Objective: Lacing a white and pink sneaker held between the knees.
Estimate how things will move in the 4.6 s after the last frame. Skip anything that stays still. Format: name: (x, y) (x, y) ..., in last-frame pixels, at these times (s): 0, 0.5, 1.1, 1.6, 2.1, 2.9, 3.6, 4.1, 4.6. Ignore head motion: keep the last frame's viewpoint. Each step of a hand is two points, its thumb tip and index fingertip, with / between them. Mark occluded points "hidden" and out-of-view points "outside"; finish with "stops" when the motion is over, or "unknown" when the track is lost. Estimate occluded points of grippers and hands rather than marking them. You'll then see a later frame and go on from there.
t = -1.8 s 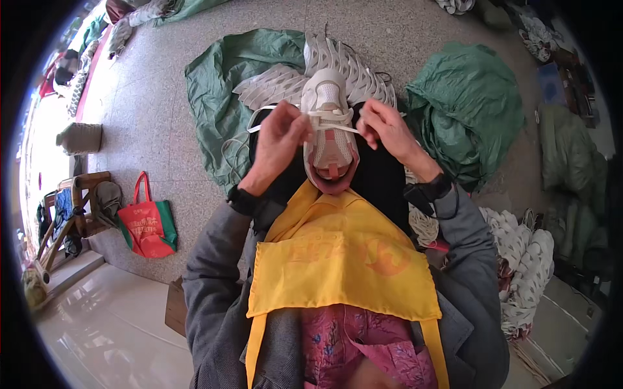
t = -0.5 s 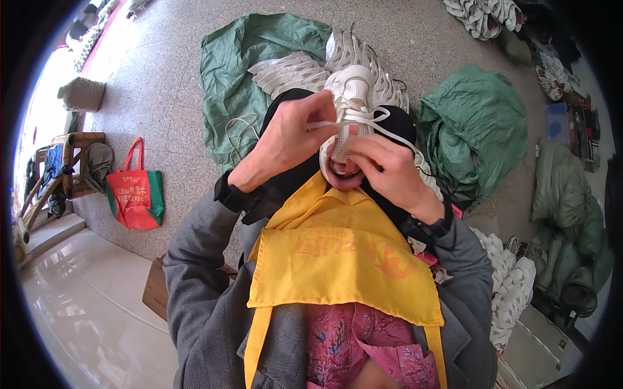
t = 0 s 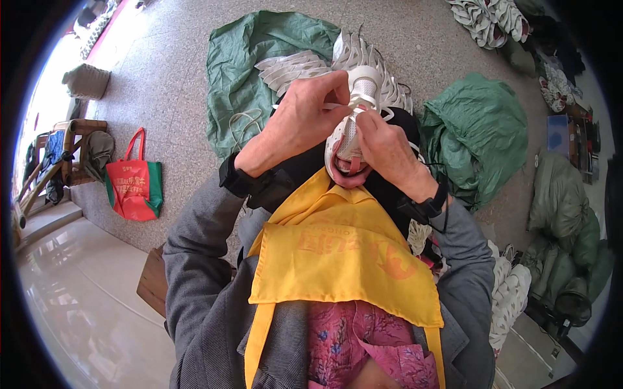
white shoelace: (356, 108) (356, 121) stops
left hand: (347, 106)/(339, 99) (317, 120)/(307, 114) (344, 108)/(337, 95) (345, 121)/(337, 116) (346, 131)/(336, 123) (340, 136)/(334, 130) (287, 136)/(277, 135) (265, 157)/(259, 151) (347, 137)/(334, 124)
right hand: (361, 132)/(363, 122) (442, 172)/(441, 170) (437, 182)/(437, 183) (453, 179)/(455, 178) (469, 189)/(470, 190) (380, 124)/(383, 124) (371, 134)/(378, 120) (374, 136)/(381, 132) (372, 135)/(380, 133)

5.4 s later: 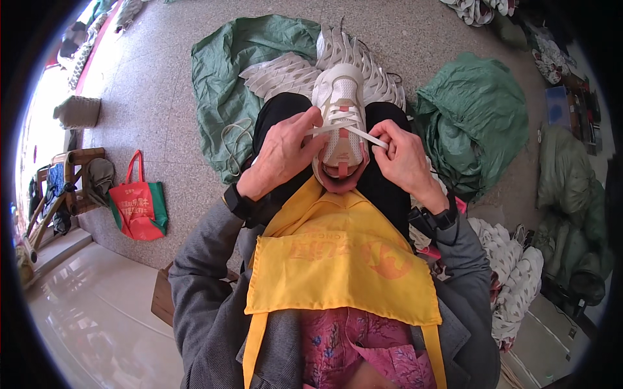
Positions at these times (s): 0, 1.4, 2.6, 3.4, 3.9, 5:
left hand: (323, 135)/(315, 127) (143, 155)/(142, 161) (300, 163)/(291, 162) (315, 120)/(308, 122) (332, 125)/(332, 121) (319, 123)/(307, 115)
right hand: (381, 142)/(378, 136) (497, 172)/(494, 166) (382, 145)/(374, 138) (378, 127)/(373, 120) (375, 127)/(372, 117) (364, 138)/(377, 125)

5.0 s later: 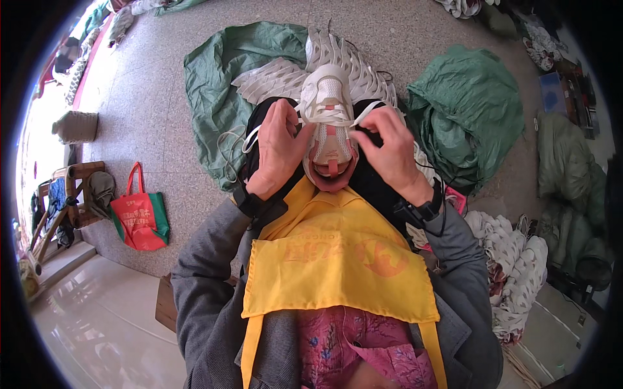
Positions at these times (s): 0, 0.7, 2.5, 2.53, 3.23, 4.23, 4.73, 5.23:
white shoelace: (329, 119) (331, 114) (317, 113) (320, 112) (320, 109) (334, 108) (340, 120) (328, 123)
left hand: (308, 125)/(296, 117) (313, 138)/(312, 123) (308, 134)/(305, 121) (308, 134)/(305, 121) (309, 135)/(306, 122) (324, 116)/(320, 108) (335, 127)/(337, 116) (271, 124)/(261, 120)
right hand: (353, 136)/(365, 122) (358, 136)/(355, 130) (332, 116)/(333, 111) (334, 110)/(335, 106) (326, 123)/(325, 119) (343, 117)/(347, 118) (347, 126)/(348, 123) (403, 120)/(403, 132)

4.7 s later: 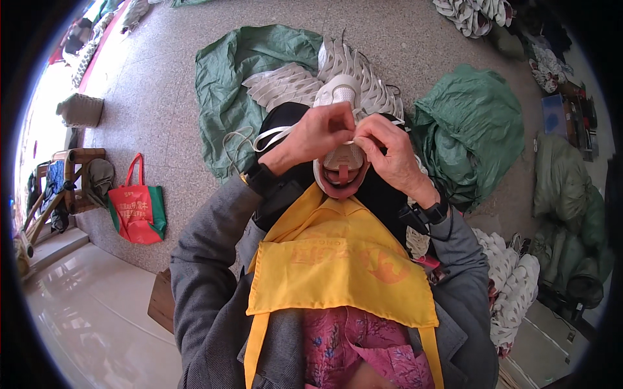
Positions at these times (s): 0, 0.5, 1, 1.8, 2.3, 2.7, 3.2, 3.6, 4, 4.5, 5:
left hand: (347, 137)/(350, 127) (287, 129)/(277, 124) (184, 152)/(179, 155) (323, 131)/(323, 127) (331, 136)/(325, 127) (323, 119)/(320, 115) (331, 131)/(320, 127) (335, 142)/(325, 131) (333, 139)/(319, 137) (332, 140)/(319, 140) (330, 145)/(318, 142)
right hand: (360, 138)/(362, 135) (412, 136)/(411, 147) (491, 174)/(489, 177) (375, 147)/(375, 143) (373, 145)/(374, 142) (372, 145)/(373, 142) (376, 145)/(379, 149) (405, 152)/(407, 158) (362, 138)/(368, 130) (363, 121)/(362, 119) (361, 142)/(363, 124)

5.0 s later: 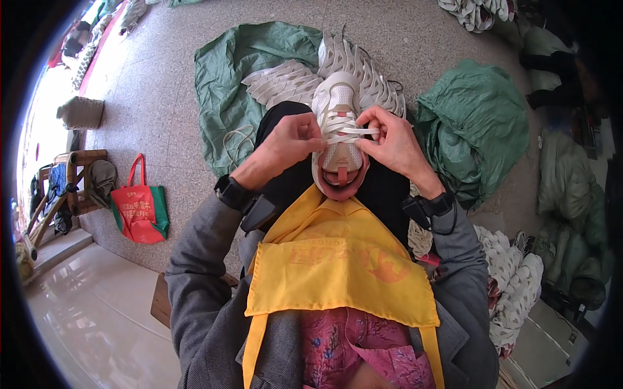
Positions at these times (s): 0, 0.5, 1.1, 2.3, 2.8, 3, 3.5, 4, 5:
left hand: (329, 144)/(316, 141) (285, 163)/(271, 162) (324, 154)/(318, 144) (325, 144)/(313, 146) (326, 83)/(310, 93) (334, 74)/(324, 73) (349, 136)/(348, 132) (279, 114)/(266, 116) (226, 137)/(218, 144)
right hand: (361, 141)/(363, 122) (359, 143)/(366, 132) (378, 154)/(385, 157) (366, 152)/(371, 151) (366, 153)/(368, 154) (364, 160)/(365, 161) (383, 150)/(380, 149) (395, 164)/(390, 162) (368, 167)/(364, 166)

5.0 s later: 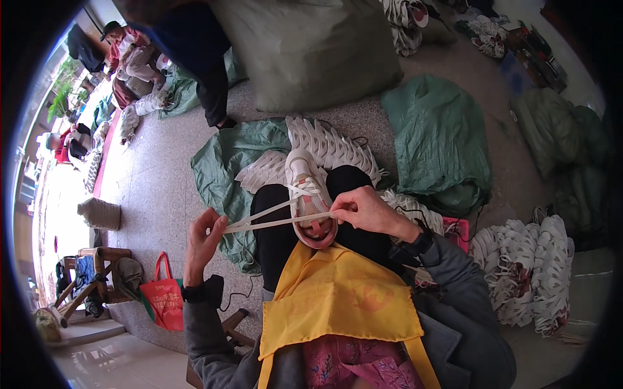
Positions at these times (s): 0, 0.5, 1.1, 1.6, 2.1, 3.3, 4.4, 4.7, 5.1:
white shoelace: (303, 197) (297, 194) (303, 193) (301, 192) (304, 192) (311, 188) (315, 189) (314, 189) (307, 187)
left hand: (226, 221)/(222, 227) (304, 230)/(303, 222) (294, 223)/(292, 223) (301, 206)/(298, 209) (301, 205)/(299, 205) (306, 198)/(304, 196) (309, 197)/(312, 187) (309, 195)/(309, 187) (306, 200)/(304, 196)
right hand: (335, 215)/(334, 215) (310, 225)/(311, 220) (325, 209)/(326, 202) (315, 229)/(314, 210) (328, 218)/(325, 216) (330, 214)/(329, 212) (324, 195)/(322, 190) (322, 196)/(322, 192) (335, 217)/(324, 197)

